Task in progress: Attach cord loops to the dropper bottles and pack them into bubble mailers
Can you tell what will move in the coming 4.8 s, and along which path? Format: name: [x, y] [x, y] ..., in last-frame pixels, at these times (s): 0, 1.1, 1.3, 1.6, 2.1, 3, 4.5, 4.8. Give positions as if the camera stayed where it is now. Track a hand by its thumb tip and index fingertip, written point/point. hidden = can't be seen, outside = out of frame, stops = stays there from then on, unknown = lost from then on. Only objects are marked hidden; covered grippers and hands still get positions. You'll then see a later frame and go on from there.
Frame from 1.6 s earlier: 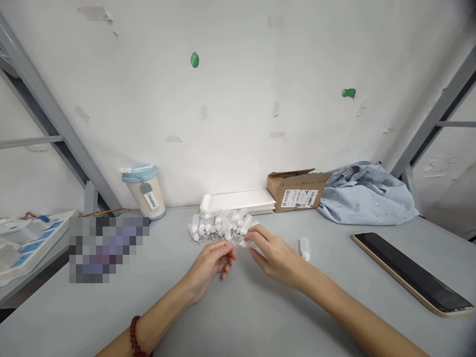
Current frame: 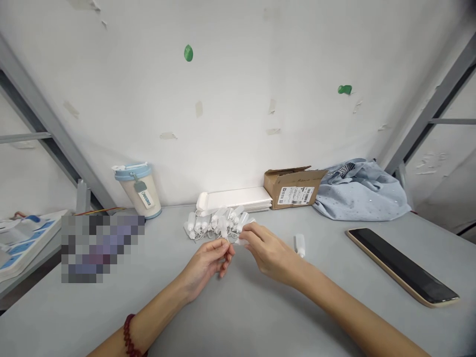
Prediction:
small translucent dropper bottle: [241, 242] [244, 236] [239, 240] [239, 248] [241, 241] [190, 221] hidden hidden
small translucent dropper bottle: [300, 245] [300, 245] [300, 245] [300, 245] [300, 245] [299, 251] [233, 236] [234, 233]
left hand: [230, 243]/[232, 256] [188, 214]/[185, 203] [223, 241]/[228, 249] [229, 250]/[229, 260] [223, 244]/[224, 253] [195, 229]/[184, 245] [223, 242]/[224, 258] [222, 240]/[223, 255]
right hand: [250, 244]/[239, 244] [252, 239]/[240, 238] [248, 245]/[236, 243] [245, 251]/[232, 250] [247, 245]/[241, 237] [293, 241]/[292, 242] [244, 234]/[247, 233] [246, 230]/[249, 231]

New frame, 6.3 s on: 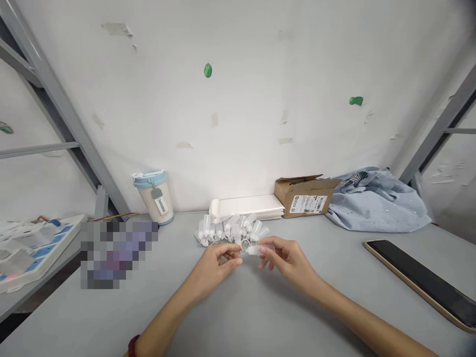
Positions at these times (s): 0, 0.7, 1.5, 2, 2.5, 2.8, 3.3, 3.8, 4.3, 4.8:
small translucent dropper bottle: [255, 250] [254, 258] [227, 257] [227, 257] [227, 257] [227, 257] [227, 257] [229, 260] [230, 262] [231, 263]
white bubble mailer: [246, 205] [246, 205] [246, 205] [246, 205] [246, 205] [247, 196] [247, 228] [274, 249] [285, 254] [302, 257]
left hand: [243, 258]/[245, 256] [242, 262]/[244, 271] [202, 228]/[200, 226] [212, 235]/[217, 237] [219, 237]/[224, 233] [218, 235]/[226, 236] [202, 217]/[211, 222] [242, 253]/[243, 245] [244, 249]/[237, 266] [222, 267]/[237, 259]
right hand: [261, 247]/[256, 249] [256, 254]/[254, 257] [269, 233]/[268, 231] [273, 229]/[271, 229] [262, 209]/[261, 214] [264, 197]/[262, 203] [276, 246]/[260, 249] [263, 272]/[246, 234] [269, 268]/[250, 240] [277, 266]/[259, 243]

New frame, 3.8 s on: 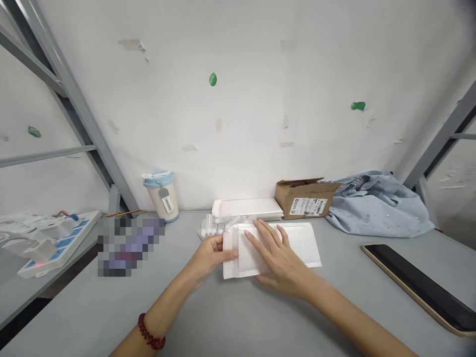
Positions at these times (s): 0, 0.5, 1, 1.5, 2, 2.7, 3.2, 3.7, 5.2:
white bubble mailer: [271, 249] [281, 254] [298, 258] [297, 261] [294, 261] [292, 258] [294, 257] [295, 261] [303, 259]
small translucent dropper bottle: hidden hidden hidden hidden hidden [206, 224] [229, 236] [237, 241] [237, 231]
left hand: [241, 252]/[243, 244] [243, 248]/[236, 263] [223, 264]/[237, 258] [237, 256]/[242, 247] [209, 228]/[212, 219] [214, 227]/[212, 225] [227, 233]/[218, 228] [231, 238]/[226, 238] [228, 244]/[234, 245]
right hand: [261, 271]/[246, 235] [266, 266]/[249, 240] [274, 265]/[258, 243] [273, 270]/[256, 250] [273, 265]/[256, 245] [271, 260]/[256, 241] [269, 261]/[256, 241] [268, 265]/[255, 244] [282, 268]/[260, 243]

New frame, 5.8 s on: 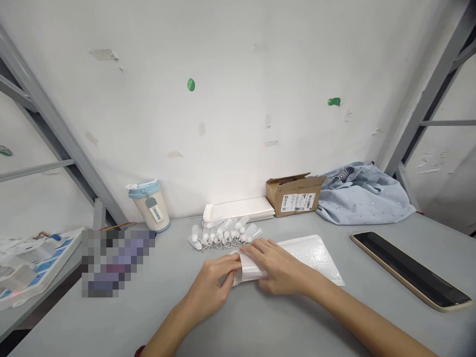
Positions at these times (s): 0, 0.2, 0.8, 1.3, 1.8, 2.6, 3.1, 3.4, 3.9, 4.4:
white bubble mailer: [289, 262] [286, 261] [285, 243] [285, 247] [288, 251] [283, 256] [285, 253] [288, 250] [288, 252] [282, 261]
small translucent dropper bottle: hidden hidden hidden [217, 237] [219, 262] stops
small translucent dropper bottle: hidden hidden hidden hidden hidden hidden hidden hidden [211, 239] [229, 258]
left hand: [234, 270]/[249, 271] [219, 253]/[228, 252] [216, 242]/[216, 237] [206, 236]/[208, 237] [208, 236]/[209, 237] [229, 251]/[232, 255] [201, 238]/[208, 237] [204, 260]/[201, 263] [203, 241]/[202, 248] [230, 260]/[232, 266]
right hand: [265, 278]/[242, 254] [265, 272]/[243, 249] [263, 242]/[258, 217] [260, 251]/[253, 223] [262, 253]/[252, 229] [258, 264]/[244, 238] [260, 256]/[249, 233] [262, 251]/[252, 229] [262, 255]/[251, 232] [256, 270]/[241, 247]

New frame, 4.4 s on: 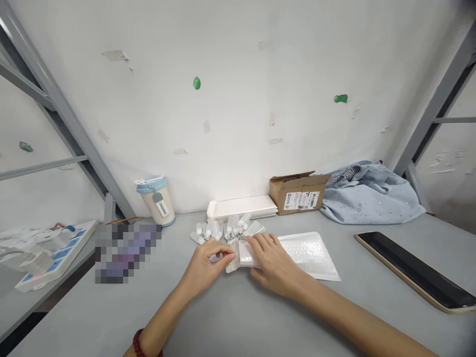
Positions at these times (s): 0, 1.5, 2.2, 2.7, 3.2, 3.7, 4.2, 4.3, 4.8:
white bubble mailer: [284, 256] [289, 255] [287, 252] [293, 258] [292, 266] [272, 268] [285, 255] stops
left hand: [233, 253]/[235, 259] [252, 272]/[254, 283] [218, 257]/[215, 262] [215, 251]/[216, 252] [218, 249]/[220, 255] [221, 250]/[225, 246] [244, 276]/[250, 276] [243, 277]/[247, 285] [206, 231]/[209, 237]
right hand: [258, 264]/[243, 242] [254, 267]/[241, 247] [268, 262]/[253, 236] [285, 259]/[295, 222] [290, 261]/[295, 229] [276, 265]/[270, 236] [253, 276]/[247, 260] [252, 279]/[247, 264] [248, 286]/[239, 254]

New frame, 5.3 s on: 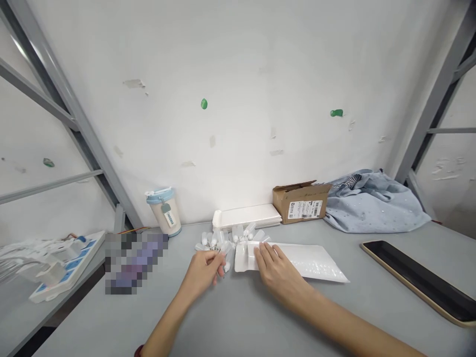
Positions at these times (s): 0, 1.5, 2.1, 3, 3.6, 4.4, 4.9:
white bubble mailer: [291, 261] [291, 266] [292, 268] [293, 268] [294, 266] [288, 266] [312, 241]
left hand: [226, 251]/[224, 270] [245, 280]/[251, 259] [246, 274]/[249, 252] [241, 265]/[250, 257] [250, 275]/[257, 261] [255, 289]/[266, 278] [290, 233]/[287, 230]
right hand: [266, 267]/[254, 251] [254, 298]/[248, 300] [253, 296]/[249, 297] [256, 302]/[254, 307] [251, 305]/[244, 285] [283, 275]/[276, 270] [318, 232]/[304, 218]

